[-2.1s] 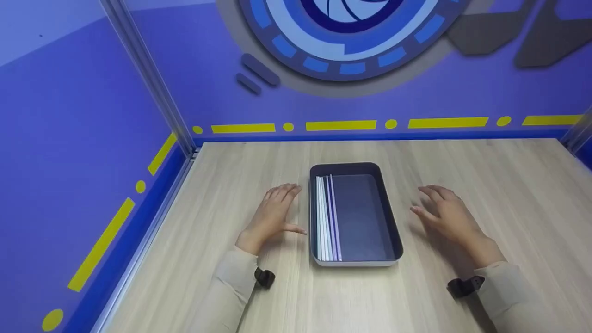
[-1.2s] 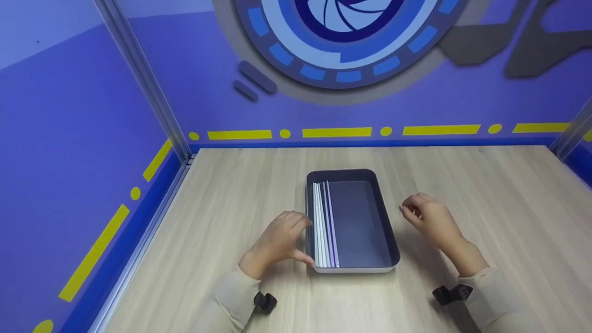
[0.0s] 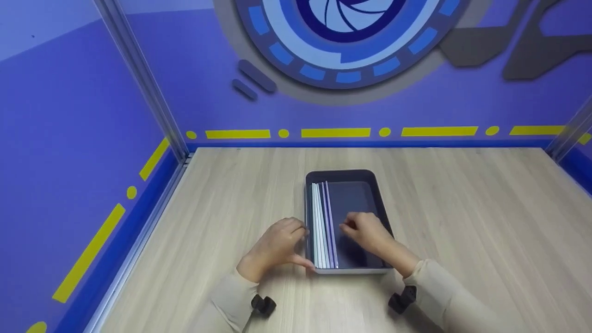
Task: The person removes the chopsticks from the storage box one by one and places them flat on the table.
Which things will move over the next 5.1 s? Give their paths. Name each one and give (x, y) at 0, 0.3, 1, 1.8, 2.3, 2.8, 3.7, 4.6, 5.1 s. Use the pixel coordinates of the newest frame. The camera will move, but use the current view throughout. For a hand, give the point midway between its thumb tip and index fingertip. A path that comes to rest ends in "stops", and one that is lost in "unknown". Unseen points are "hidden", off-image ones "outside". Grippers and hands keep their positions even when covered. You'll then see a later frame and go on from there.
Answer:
lilac chopstick: (331, 225) (331, 225) (330, 225) (334, 220) (341, 214) (358, 211) (382, 209) (395, 211) (395, 222)
right hand: (346, 231) (339, 238) (338, 243) (339, 237) (349, 230) (366, 225) (389, 222) (406, 230) (405, 239)

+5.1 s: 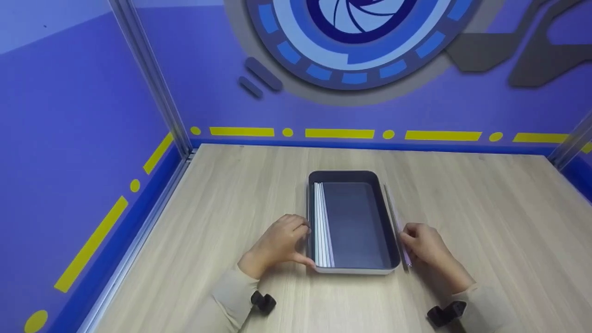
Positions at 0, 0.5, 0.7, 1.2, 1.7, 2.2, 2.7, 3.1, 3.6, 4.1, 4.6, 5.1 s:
right hand: (406, 242) (402, 244) (403, 244) (403, 245) (409, 237) (399, 225) (376, 227) (361, 233) (345, 240) (337, 242) (334, 243) (333, 244)

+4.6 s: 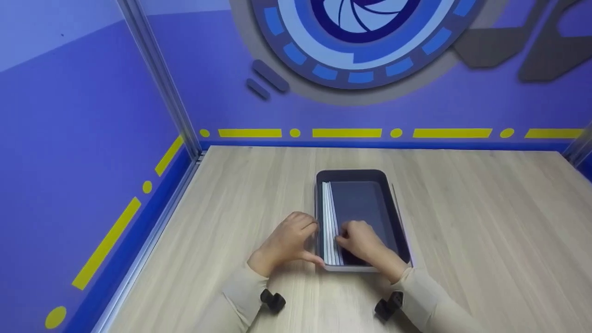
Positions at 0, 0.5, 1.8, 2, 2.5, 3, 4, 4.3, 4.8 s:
lilac chopstick: (336, 224) (335, 224) (339, 224) (340, 223) (345, 220) (356, 215) (384, 210) (391, 211) (402, 212)
right hand: (343, 242) (342, 243) (344, 242) (346, 240) (350, 237) (362, 233) (392, 225) (398, 225) (408, 227)

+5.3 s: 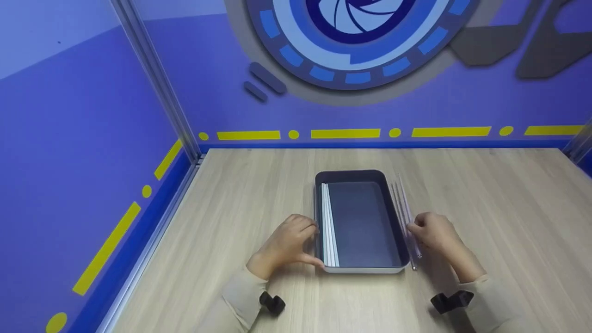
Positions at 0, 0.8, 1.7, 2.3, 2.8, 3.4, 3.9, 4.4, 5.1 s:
right hand: (416, 232) (417, 240) (418, 243) (418, 242) (420, 239) (418, 232) (415, 228) (404, 224) (384, 228)

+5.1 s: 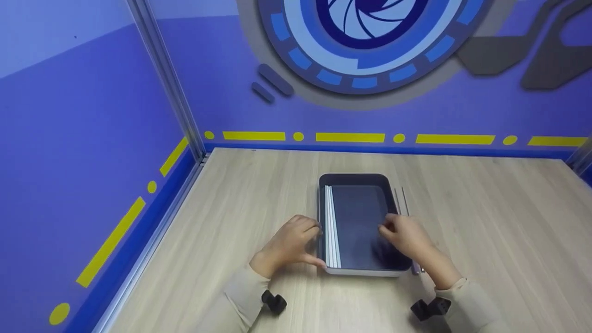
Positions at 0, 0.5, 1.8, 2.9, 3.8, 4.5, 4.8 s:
right hand: (386, 232) (371, 235) (343, 248) (342, 250) (342, 248) (346, 244) (347, 243)

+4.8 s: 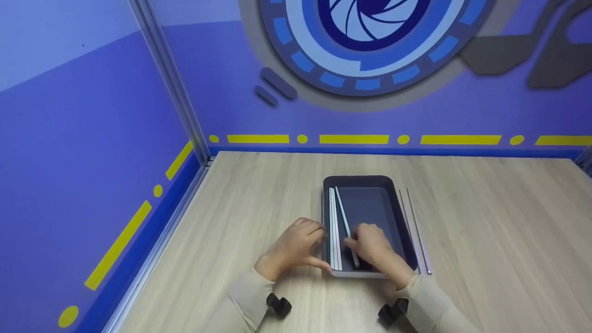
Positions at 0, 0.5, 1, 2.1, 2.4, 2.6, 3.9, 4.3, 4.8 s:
pale blue chopstick: (346, 227) (353, 223) (362, 220) (387, 215) (392, 214) (396, 214) (417, 223) (422, 227) (423, 228)
right hand: (352, 245) (360, 242) (370, 239) (395, 233) (400, 233) (405, 233) (428, 241) (431, 245) (432, 248)

